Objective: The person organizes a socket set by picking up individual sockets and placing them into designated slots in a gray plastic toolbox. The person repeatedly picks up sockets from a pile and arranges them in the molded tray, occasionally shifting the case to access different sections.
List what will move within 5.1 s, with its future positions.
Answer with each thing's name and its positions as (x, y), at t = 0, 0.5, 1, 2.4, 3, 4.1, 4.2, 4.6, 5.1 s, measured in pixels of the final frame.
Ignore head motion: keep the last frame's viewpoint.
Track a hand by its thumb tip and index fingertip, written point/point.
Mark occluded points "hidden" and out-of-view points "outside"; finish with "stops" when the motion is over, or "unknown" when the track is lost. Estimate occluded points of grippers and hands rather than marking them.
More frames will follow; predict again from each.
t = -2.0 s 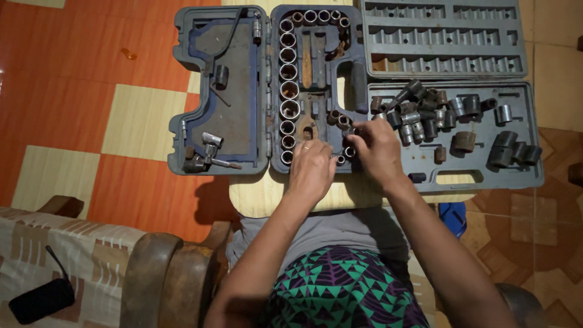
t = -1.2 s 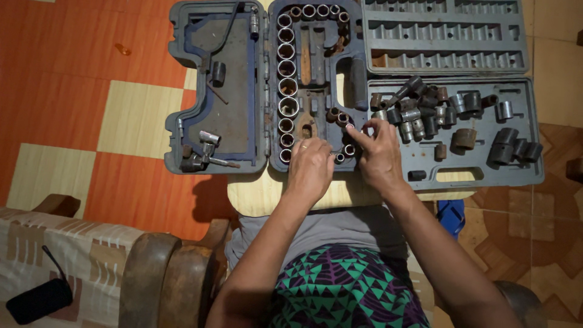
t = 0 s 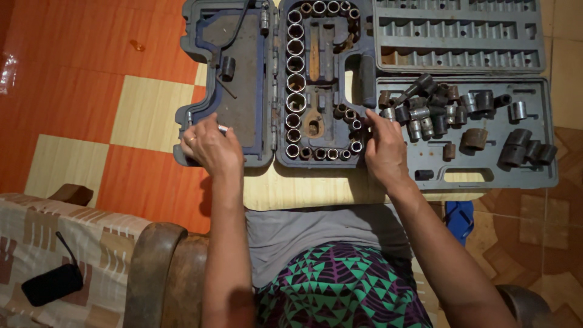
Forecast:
chrome socket: (221, 128) (298, 130) (309, 135) (355, 135) hidden hidden hidden (356, 135) (356, 135)
left hand: (231, 131)/(214, 115) (289, 125)/(295, 114) (298, 132)/(315, 118) (355, 137)/(353, 104) (339, 177)/(334, 148) (331, 177)/(334, 148) (331, 179)/(334, 150) (304, 182)/(304, 157) (246, 170)/(219, 153)
right hand: (376, 138)/(369, 110) (371, 130)/(369, 110) (372, 132)/(370, 112) (383, 134)/(373, 110) (343, 171)/(358, 128) (355, 141)/(344, 105) (354, 140)/(345, 106) (387, 131)/(398, 98) (377, 137)/(384, 106)

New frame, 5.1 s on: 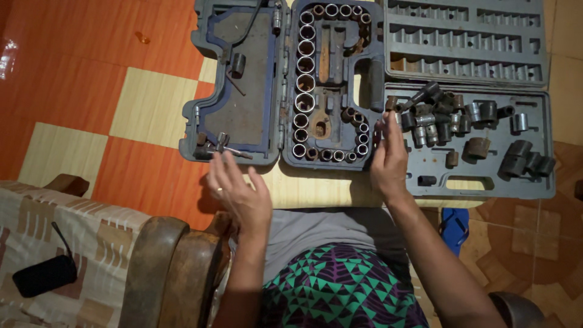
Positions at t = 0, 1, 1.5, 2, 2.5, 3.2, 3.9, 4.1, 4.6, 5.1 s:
small chrome socket: (223, 139) (219, 142) (258, 121) (349, 145) (385, 77) (373, 29) (366, 29) stops
left hand: (251, 170)/(225, 152) (227, 143)/(213, 139) (266, 124)/(256, 113) (349, 151)/(344, 139) (348, 91)/(343, 72) (353, 81)/(342, 58) (352, 78)/(342, 56) (352, 78)/(342, 57) (347, 81)/(343, 58) (261, 128)/(255, 113)
right hand: (384, 143)/(392, 113) (381, 145)/(388, 116) (411, 130)/(414, 112) (361, 145)/(349, 137) (394, 81)/(390, 77) (379, 29)/(382, 26) (381, 29)/(375, 12) (381, 45)/(366, 26) (389, 93)/(383, 66) (381, 121)/(375, 91)

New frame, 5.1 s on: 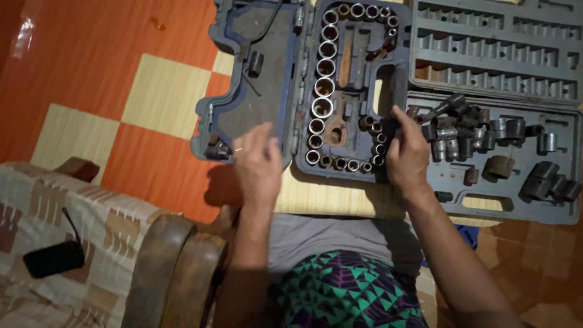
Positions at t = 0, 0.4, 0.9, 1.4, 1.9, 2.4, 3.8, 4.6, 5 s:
dark socket: (215, 153) (215, 153) (220, 151) (285, 132) (353, 67) (379, 55) (385, 50) (358, 134) (368, 151)
left hand: (273, 141)/(268, 125) (236, 162)/(206, 155) (234, 158)/(211, 146) (285, 139)/(285, 122) (349, 72)/(346, 58) (381, 57)/(380, 46) (387, 57)/(386, 48) (356, 137)/(346, 106) (369, 160)/(357, 119)
right hand: (400, 140)/(397, 108) (403, 139)/(400, 110) (402, 143)/(400, 111) (400, 139)/(400, 109) (402, 128)/(400, 108) (405, 128)/(402, 106) (407, 129)/(402, 107) (408, 151)/(402, 136) (389, 161)/(383, 143)

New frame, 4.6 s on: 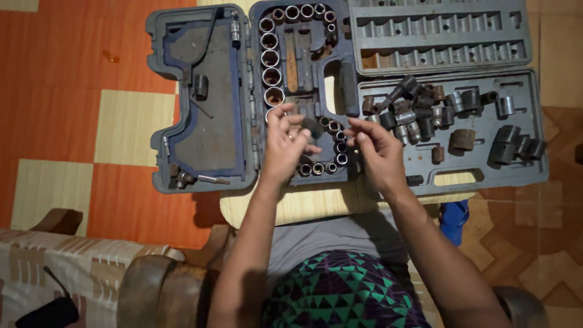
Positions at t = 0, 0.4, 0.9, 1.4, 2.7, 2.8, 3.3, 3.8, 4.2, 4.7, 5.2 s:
dark socket: (311, 128) (322, 143) (360, 129) (363, 130) (335, 123) (332, 128) stops
rusty socket: (333, 126) (333, 126) (333, 126) (331, 130) (301, 120) (302, 121) (301, 121) (302, 123) (304, 127) (302, 125) (313, 71)
left hand: (307, 132)/(291, 104) (322, 152)/(302, 115) (320, 139)/(319, 114) (327, 134)/(331, 120) (306, 126)/(300, 111) (307, 125)/(300, 110) (306, 127)/(301, 113) (306, 128)/(303, 112) (310, 135)/(308, 117) (307, 129)/(304, 113) (311, 79)/(305, 64)
right hand: (360, 135)/(352, 121) (343, 149)/(334, 133) (372, 127)/(366, 124) (378, 124)/(366, 132) (334, 130)/(335, 117) (335, 135)/(336, 125) (349, 131)/(338, 115) (345, 138)/(330, 126) (327, 137)/(331, 125) (327, 137)/(331, 125) (343, 101)/(343, 85)

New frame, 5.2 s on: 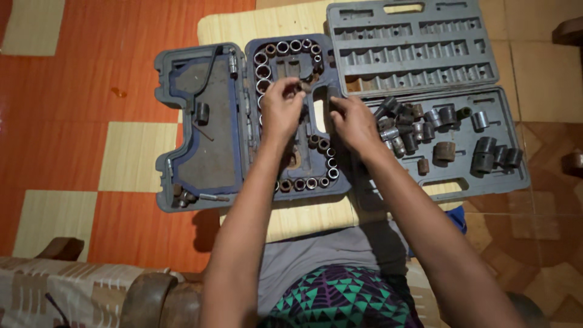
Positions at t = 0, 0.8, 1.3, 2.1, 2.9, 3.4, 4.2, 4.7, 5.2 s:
rusty socket: (303, 87) (314, 62) stops
black socket: (201, 113) (201, 113) (201, 113) (201, 113) (195, 107) (238, 109) (290, 156) (309, 151) (324, 117)
left hand: (302, 94)/(296, 80) (316, 68)/(313, 58) (305, 84)/(310, 75) (211, 175)/(203, 161) (204, 116)/(190, 114) (242, 122)/(231, 112) (289, 159)/(285, 140) (307, 158)/(301, 145) (305, 140)/(297, 121)
right hand: (333, 113)/(332, 98) (333, 111)/(330, 97) (334, 110)/(330, 95) (326, 116)/(327, 98) (330, 131)/(328, 114) (358, 119)/(354, 107) (328, 153)/(321, 142) (321, 152)/(313, 141) (334, 118)/(330, 107)

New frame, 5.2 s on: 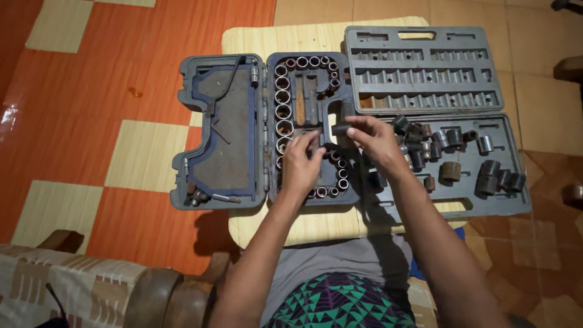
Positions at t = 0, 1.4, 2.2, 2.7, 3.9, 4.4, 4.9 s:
black socket: (342, 130) hidden hidden (312, 103) (305, 163) (309, 163) (320, 169)
short chrome socket: (333, 191) (333, 191) (333, 191) (333, 191) (336, 179) (364, 158) (372, 159)
left hand: (323, 150)/(315, 132) (328, 82)/(338, 77) (329, 84)/(328, 78) (308, 112)/(302, 97) (303, 170)/(295, 151) (304, 172)/(296, 152) (314, 173)/(307, 153)
right hand: (351, 132)/(348, 121) (354, 119)/(352, 102) (357, 122)/(353, 105) (363, 148)/(357, 140) (340, 186)/(340, 175) (376, 155)/(369, 151) (385, 154)/(372, 151)

